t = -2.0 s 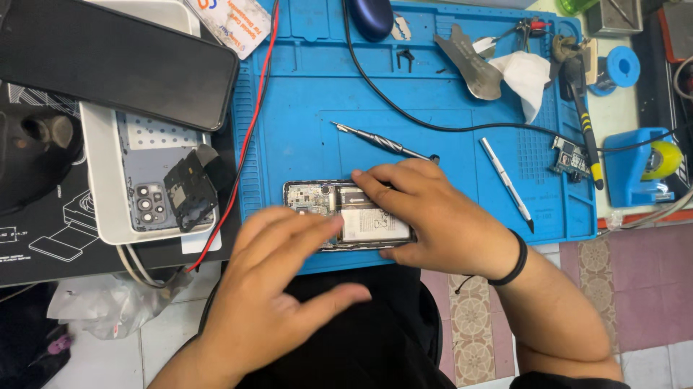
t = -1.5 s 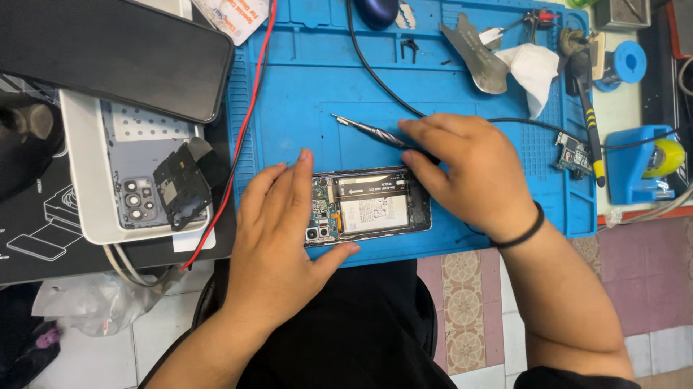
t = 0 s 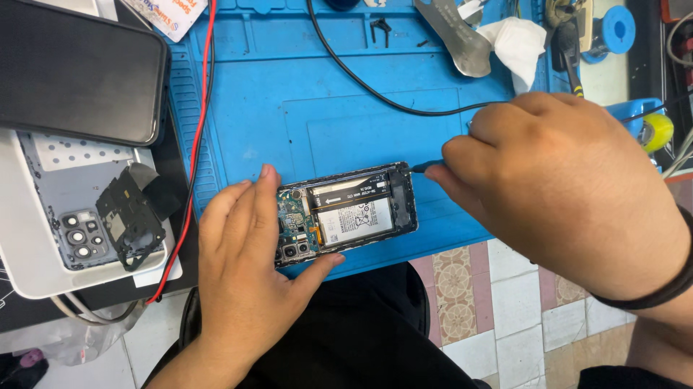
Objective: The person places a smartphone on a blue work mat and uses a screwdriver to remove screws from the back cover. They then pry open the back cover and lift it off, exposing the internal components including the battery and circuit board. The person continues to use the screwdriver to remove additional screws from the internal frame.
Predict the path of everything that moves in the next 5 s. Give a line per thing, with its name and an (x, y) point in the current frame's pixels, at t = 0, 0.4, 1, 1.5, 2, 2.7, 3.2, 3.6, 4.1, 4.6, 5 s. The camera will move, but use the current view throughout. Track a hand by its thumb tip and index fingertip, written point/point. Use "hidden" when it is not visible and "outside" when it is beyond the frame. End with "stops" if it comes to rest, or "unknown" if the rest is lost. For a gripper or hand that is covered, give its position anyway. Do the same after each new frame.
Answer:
silver and black precision screwdriver: (430, 166) (434, 169) (441, 174) (448, 178) (474, 190) (434, 205) (433, 205) (424, 206) stops
right hand: (445, 181)/(487, 174) (448, 177)/(431, 145) (426, 173)/(437, 143) (468, 192)/(462, 173) (469, 196)/(479, 187) (467, 219)/(474, 211) (452, 211)/(493, 207) (443, 214)/(494, 210) (472, 210)/(463, 206) (483, 218)/(449, 202) (454, 213)/(450, 169)

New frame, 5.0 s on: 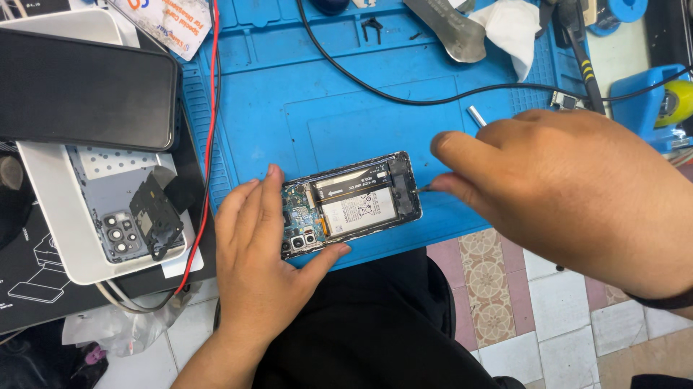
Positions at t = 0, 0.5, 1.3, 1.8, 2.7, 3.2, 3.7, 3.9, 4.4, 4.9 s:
silver and black precision screwdriver: (428, 189) (434, 187) (457, 182) (424, 190) (424, 190) (424, 190) (466, 199) (465, 203) (439, 214) (439, 216)
right hand: (457, 197)/(450, 153) (460, 199)/(441, 155) (458, 195)/(470, 177) (440, 205)/(480, 196) (454, 198)/(431, 174) (464, 208)/(449, 189) (465, 219)/(472, 200) (468, 220)/(473, 200) (465, 240)/(463, 217) (465, 239)/(461, 217)

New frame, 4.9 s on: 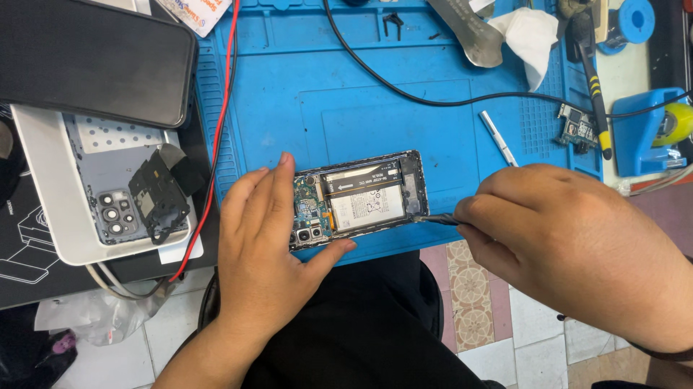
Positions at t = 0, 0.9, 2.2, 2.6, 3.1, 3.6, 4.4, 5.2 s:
silver and black precision screwdriver: (447, 219) hidden (439, 218) (445, 217) (486, 209) (477, 212) stops
right hand: (472, 244)/(470, 222) (482, 238)/(436, 202) (472, 244)/(459, 210) (488, 238)/(461, 218) (493, 225)/(496, 207) (483, 224)/(498, 215) stops

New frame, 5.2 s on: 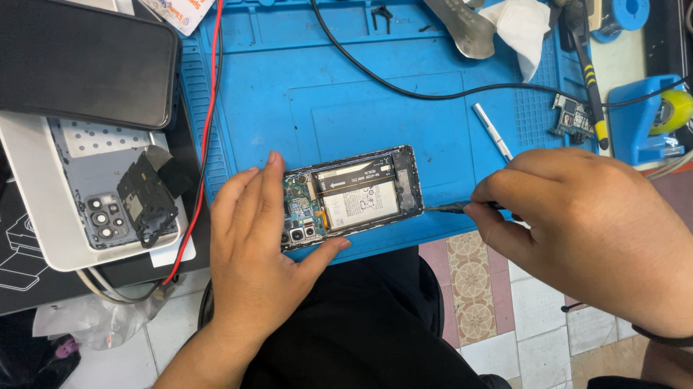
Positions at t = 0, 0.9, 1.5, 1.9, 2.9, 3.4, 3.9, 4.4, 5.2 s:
silver and black precision screwdriver: (468, 207) (432, 209) (448, 207) (434, 209) (454, 142) hidden hidden hidden (492, 160)
right hand: (478, 216)/(491, 206) (477, 220)/(476, 191) (480, 220)/(447, 180) (479, 228)/(457, 188) (467, 161)/(476, 149) (438, 171)/(400, 169) (432, 171)/(407, 175) (430, 171)/(393, 179) (533, 164)/(534, 148)

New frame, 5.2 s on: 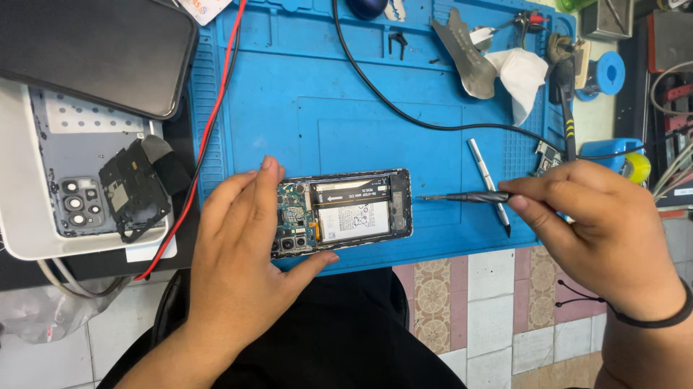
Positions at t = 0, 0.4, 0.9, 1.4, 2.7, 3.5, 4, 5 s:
opened smartphone with exposed battery: (340, 212) (339, 212) (338, 214) (338, 213) (338, 213) (339, 216) (336, 216) (322, 211)
silver and black precision screwdriver: (476, 197) (473, 208) (458, 217) (445, 211) hidden hidden (444, 176) (444, 176)
left hand: (327, 257)/(267, 156) (329, 257)/(270, 159) (328, 256)/(268, 155) (327, 255)/(267, 157) (329, 257)/(273, 164) (332, 260)/(277, 172) (323, 257)/(265, 170) (311, 248)/(253, 163)
right hand: (513, 206)/(515, 192) (495, 210)/(503, 207) (476, 233)/(488, 223) (459, 238)/(451, 194) (424, 193)/(390, 192) (408, 204)/(405, 203) (518, 147)/(531, 134) outside

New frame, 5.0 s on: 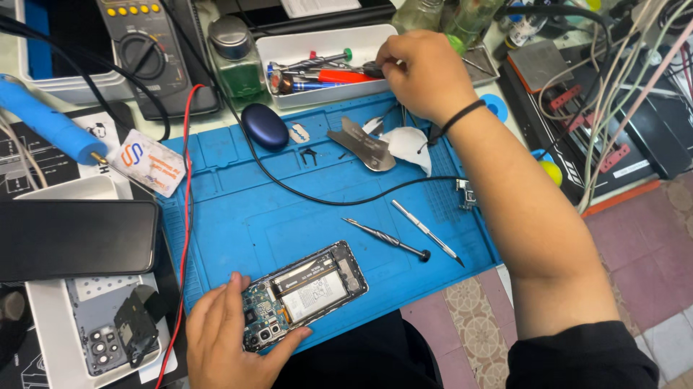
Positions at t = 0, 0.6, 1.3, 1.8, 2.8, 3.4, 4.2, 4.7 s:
opened smartphone with exposed battery: (302, 295) (310, 296) (314, 293) (316, 292) (310, 294) (299, 292) (307, 286) (318, 285)
black-handled scissors: (368, 69) (331, 62) (334, 63) (362, 68) stops
thin metal tweezers: hidden hidden hidden hidden (371, 82) (464, 138) (431, 25) hidden
left hand: (302, 331)/(233, 274) (310, 332)/(250, 284) (313, 327)/(255, 284) (316, 327)/(259, 281) (312, 332)/(254, 280) (299, 330)/(239, 277) (307, 323)/(254, 275) (321, 324)/(268, 271)
right hand: (389, 69)/(385, 64) (352, 74)/(360, 65) (340, 97)/(347, 57) (340, 54)/(350, 44) (372, 94)/(375, 80) (475, 150)/(477, 146) (433, 41)/(443, 26) unknown

